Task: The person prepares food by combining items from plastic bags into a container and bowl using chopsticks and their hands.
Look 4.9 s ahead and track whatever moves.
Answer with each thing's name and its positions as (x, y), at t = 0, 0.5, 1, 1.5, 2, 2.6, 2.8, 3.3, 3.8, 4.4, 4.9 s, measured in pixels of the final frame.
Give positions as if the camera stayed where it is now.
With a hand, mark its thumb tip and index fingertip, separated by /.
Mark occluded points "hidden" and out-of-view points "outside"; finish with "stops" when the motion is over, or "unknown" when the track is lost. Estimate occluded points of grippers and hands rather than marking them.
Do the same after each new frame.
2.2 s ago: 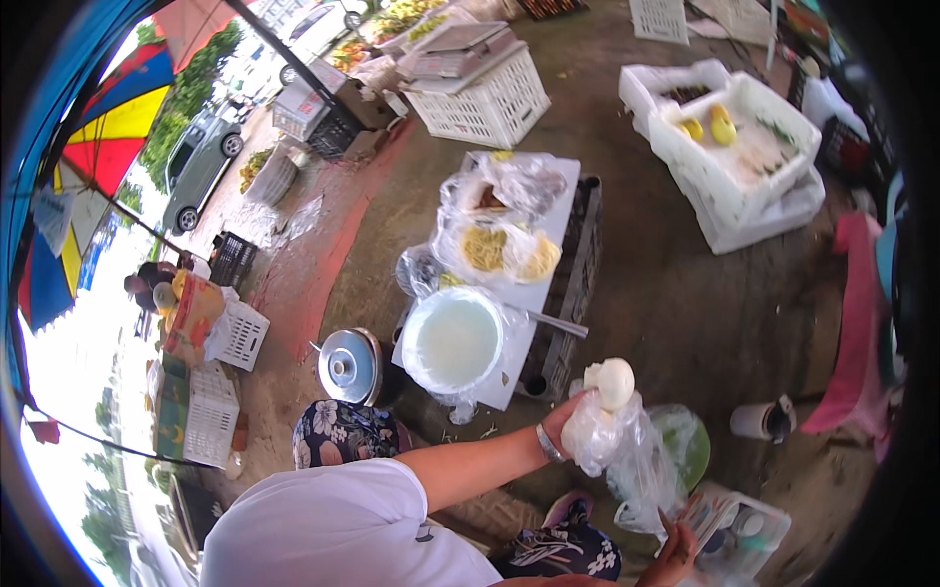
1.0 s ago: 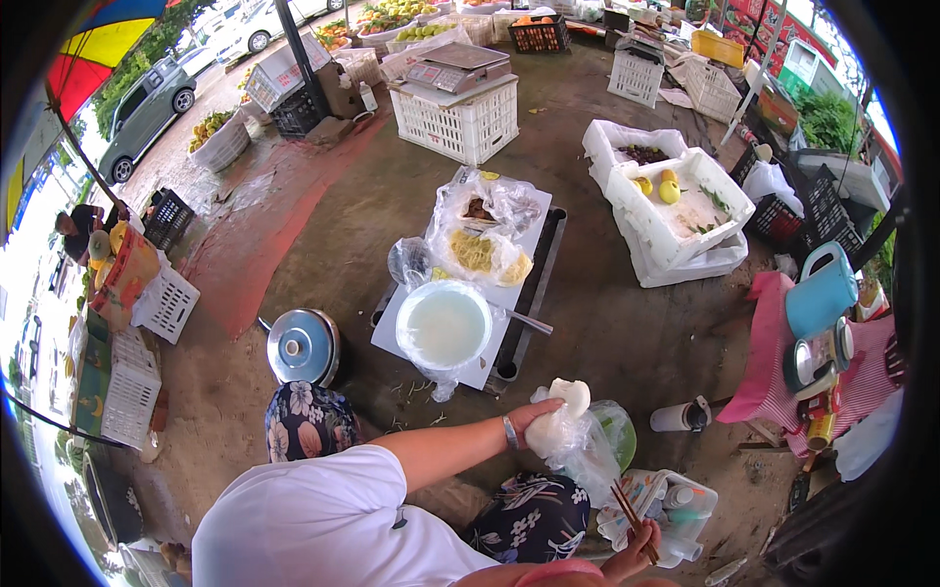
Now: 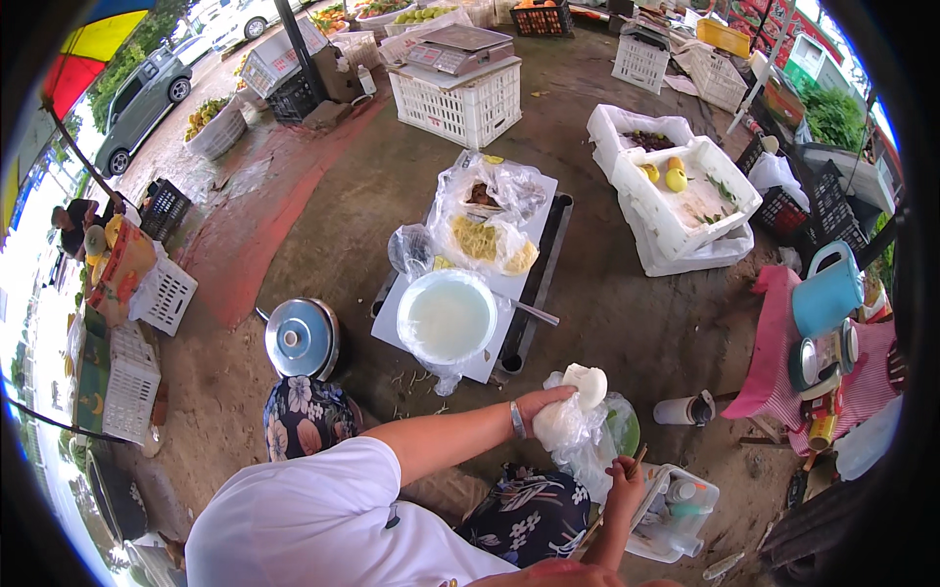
white steamed buns with clear plastic bag: (570, 409) (579, 416) (574, 410) (566, 393) (558, 393) (559, 408) (560, 411) (570, 408) (588, 389) (602, 368) (569, 394)
clear plastic bag of meat: (596, 452) (598, 440) (592, 447) (596, 444) (595, 437) (601, 452) (597, 452) (603, 445) (598, 446) (587, 432) (577, 448)
pair of wooden chopsticks: (617, 493) (609, 461) (604, 475) (599, 484) (604, 466) (632, 489) (634, 482) (627, 475) (603, 483) (637, 433) (602, 489)
left hand: (572, 388)/(593, 400) (577, 390)/(603, 402) (578, 384)/(603, 396) (567, 364)/(595, 378) (558, 365)/(586, 379) (562, 380)/(586, 386) (556, 382)/(578, 391) (577, 387)/(593, 390) (592, 366)/(601, 371) (605, 350)/(607, 354) (570, 372)/(579, 380)
right hand: (618, 464)/(618, 459) (603, 444)/(603, 435) (608, 450)/(611, 442) (585, 475)/(593, 473) (589, 462)/(593, 461) (638, 461)/(635, 462) (630, 462)/(628, 459) (612, 466)/(626, 462) (599, 478)/(613, 473) (626, 436)/(651, 426) (610, 464)/(622, 459)

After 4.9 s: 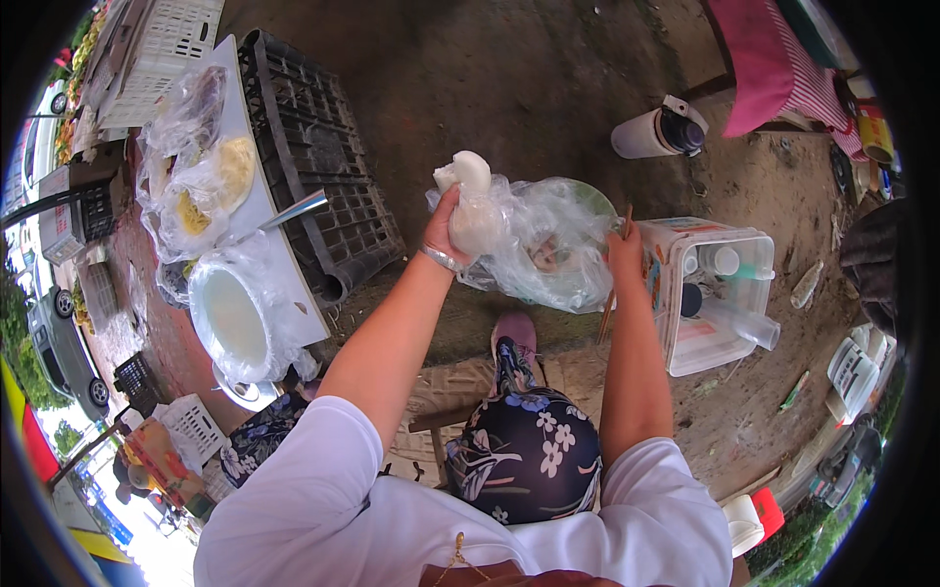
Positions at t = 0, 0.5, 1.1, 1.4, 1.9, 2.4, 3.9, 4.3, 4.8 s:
white steamed buns with clear plastic bag: (474, 208) (465, 216) (467, 212) (461, 221) (495, 221) (509, 183) (500, 256) (493, 240) (598, 242)
clear plastic bag of meat: (546, 249) (544, 249) (545, 255) (541, 252) (553, 264) (546, 251) (553, 291) (580, 273) (693, 279)
green plastic bowl: (573, 225) (573, 225) (573, 225) (573, 225) (573, 225) (569, 224) (557, 255) (584, 218) (695, 197)
pair of wooden chopsticks: (618, 264) (611, 282) (617, 283) (575, 268) (581, 308) (613, 228) (616, 262) (660, 233) (777, 213)
left hand: (450, 185)/(475, 180) (440, 197)/(469, 191) (450, 195)/(476, 190) (438, 199)/(474, 189) (468, 200)/(503, 189) (487, 161)/(510, 155) (492, 230)/(515, 239) (475, 212)/(522, 214) (595, 205)/(652, 208)
right hand: (607, 229)/(618, 213) (606, 259)/(613, 234) (610, 290)/(616, 261) (576, 276)/(573, 241) (568, 313)/(571, 283) (600, 224)/(618, 200) (600, 258)/(601, 253) (648, 227)/(652, 227) (764, 211)/(757, 202)

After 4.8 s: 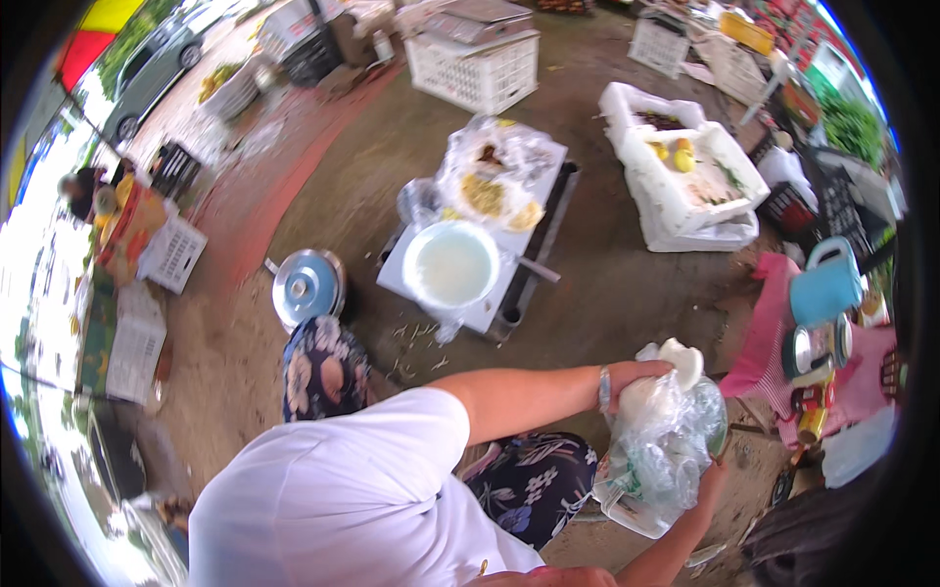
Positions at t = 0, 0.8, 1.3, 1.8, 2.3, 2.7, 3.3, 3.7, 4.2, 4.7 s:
white steamed buns with clear plastic bag: (656, 387) (373, 353) (180, 338) (255, 403) (287, 417) (275, 413) (274, 412) (276, 413) (279, 411) (268, 409)
clear plastic bag of meat: (661, 458) (545, 350) (264, 292) (298, 369) (319, 385) (306, 384) (306, 383) (308, 384) (310, 381) (301, 380)
green plastic bowl: (681, 426) (572, 270) (294, 236) (307, 347) (326, 374) (311, 368) (310, 366) (313, 367) (316, 366) (307, 361)
pair of wooden chopsticks: (718, 462) (671, 261) (325, 194) (319, 310) (338, 338) (322, 332) (322, 330) (326, 331) (329, 330) (320, 327)
left hand: (670, 368)/(681, 388) (339, 310)/(397, 296) (158, 335)/(178, 307) (237, 398)/(250, 383) (270, 417)/(283, 403) (260, 415)/(271, 399) (259, 413)/(270, 398) (261, 413)/(272, 397) (262, 412)/(274, 397) (252, 410)/(265, 393)
right hand: (712, 457)/(710, 454) (652, 266)/(645, 262) (307, 207)/(323, 204) (310, 321)/(319, 315) (329, 344)/(337, 337) (316, 339)/(324, 333) (316, 338)/(323, 331) (319, 340)/(328, 332) (322, 339)/(330, 331) (312, 333)/(320, 325)

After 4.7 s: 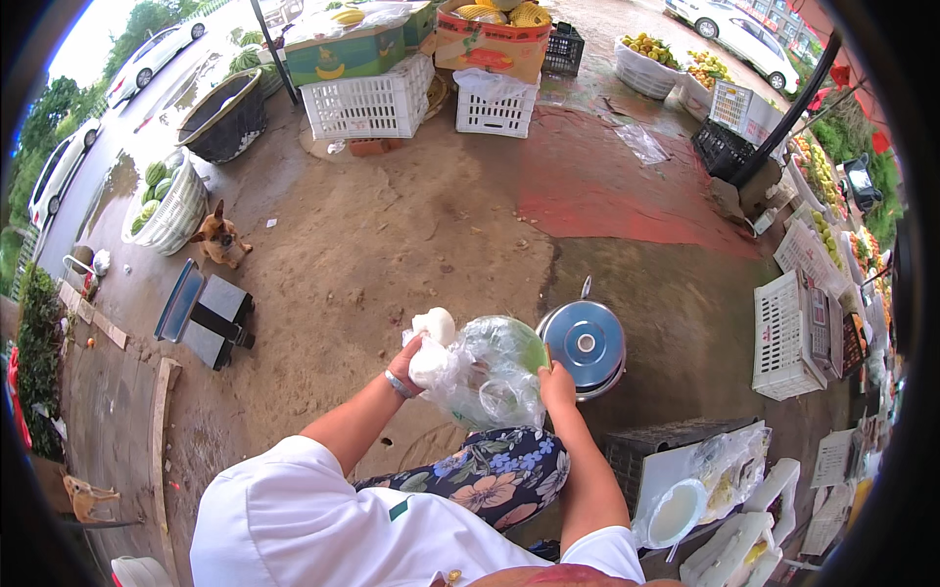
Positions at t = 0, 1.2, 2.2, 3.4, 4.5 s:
white steamed buns with clear plastic bag: (432, 349) (667, 497) (683, 567) (662, 382) (650, 361)
clear plastic bag of meat: (488, 376) (670, 554) outside (517, 459) (519, 446)
green plastic bowl: (502, 362) (704, 524) outside (554, 455) (546, 436)
pair of wooden chopsticks: (551, 370) (713, 551) outside (576, 487) (576, 464)
left hand: (421, 334)/(444, 332) (689, 471)/(708, 479) (718, 547)/(717, 558) (665, 343)/(682, 347) (646, 326)/(664, 335)
right hand: (543, 366)/(550, 364) (712, 538)/(711, 538) outside (572, 479)/(574, 477) (571, 456)/(574, 455)

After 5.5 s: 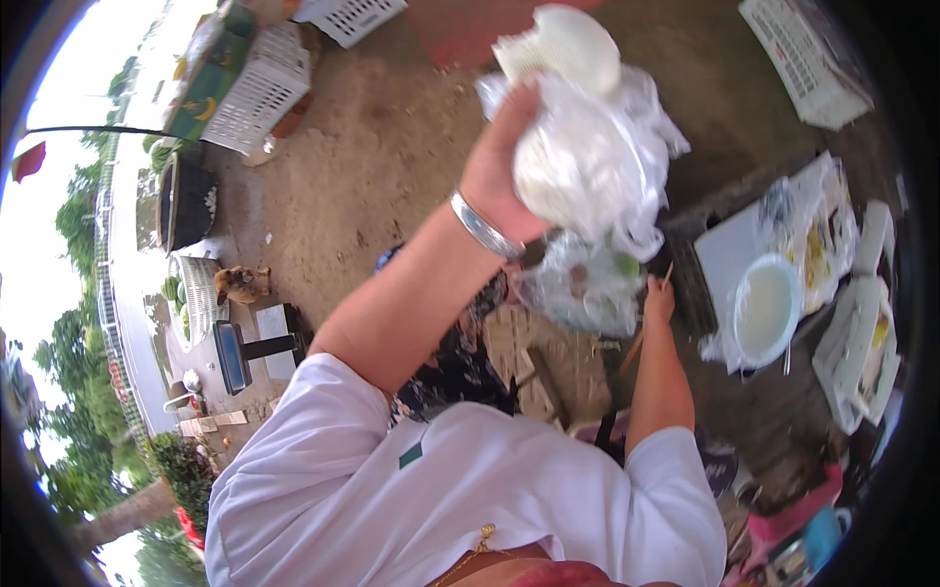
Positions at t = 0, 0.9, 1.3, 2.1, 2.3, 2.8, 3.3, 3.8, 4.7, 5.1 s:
white steamed buns with clear plastic bag: (585, 139) (612, 228) (608, 217) (569, 235) (565, 239) (618, 216) (637, 195) (643, 176) (651, 194) (653, 201)
pair of wooden chopsticks: (654, 305) (607, 326) (593, 361) (624, 301) (649, 312) (618, 306) (610, 300) (641, 315) (653, 571) (652, 562)
left hand: (527, 84)/(592, 80) (613, 202)/(622, 207) (604, 192)/(612, 196) (562, 213)/(573, 216) (559, 216)/(567, 219) (612, 180)/(625, 184) (623, 122)/(663, 138) (622, 101)/(678, 126) unknown
right hand: (650, 274)/(653, 281) (590, 308)/(590, 295) (570, 345)/(570, 333) (631, 290)/(623, 293) (659, 302)/(651, 300) (614, 299)/(615, 298) (602, 294)/(604, 287) (640, 312)/(648, 301) (787, 534)/(766, 543) (787, 530)/(774, 537)

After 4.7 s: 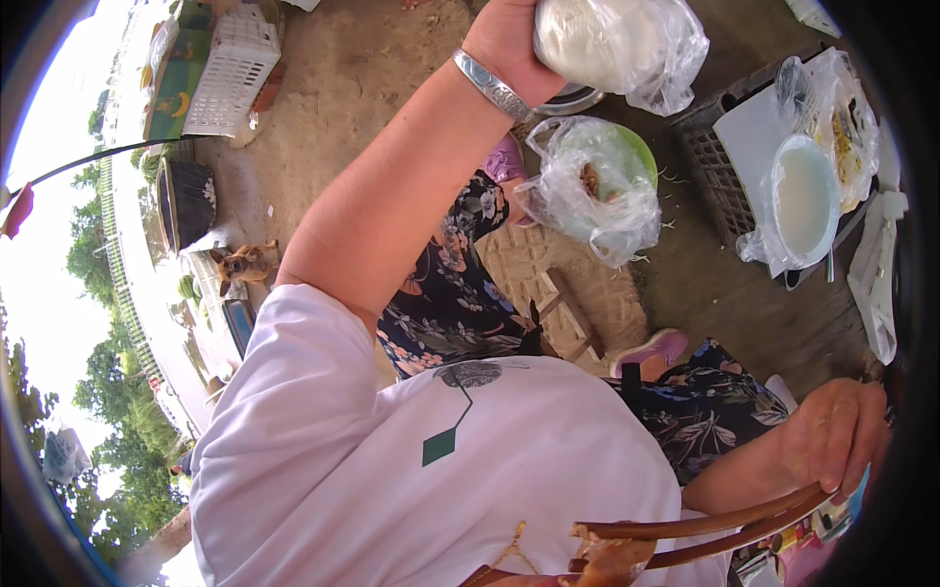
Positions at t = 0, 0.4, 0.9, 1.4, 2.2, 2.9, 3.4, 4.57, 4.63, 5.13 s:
white steamed buns with clear plastic bag: (615, 40) (623, 50) (627, 39) (621, 41) (635, 30) (639, 33) (642, 35) (631, 18) (626, 12) outside
pair of wooden chopsticks: (705, 530) (703, 517) (699, 533) (760, 379) (637, 206) (632, 222) (621, 209) (663, 210) (660, 199) (626, 138)

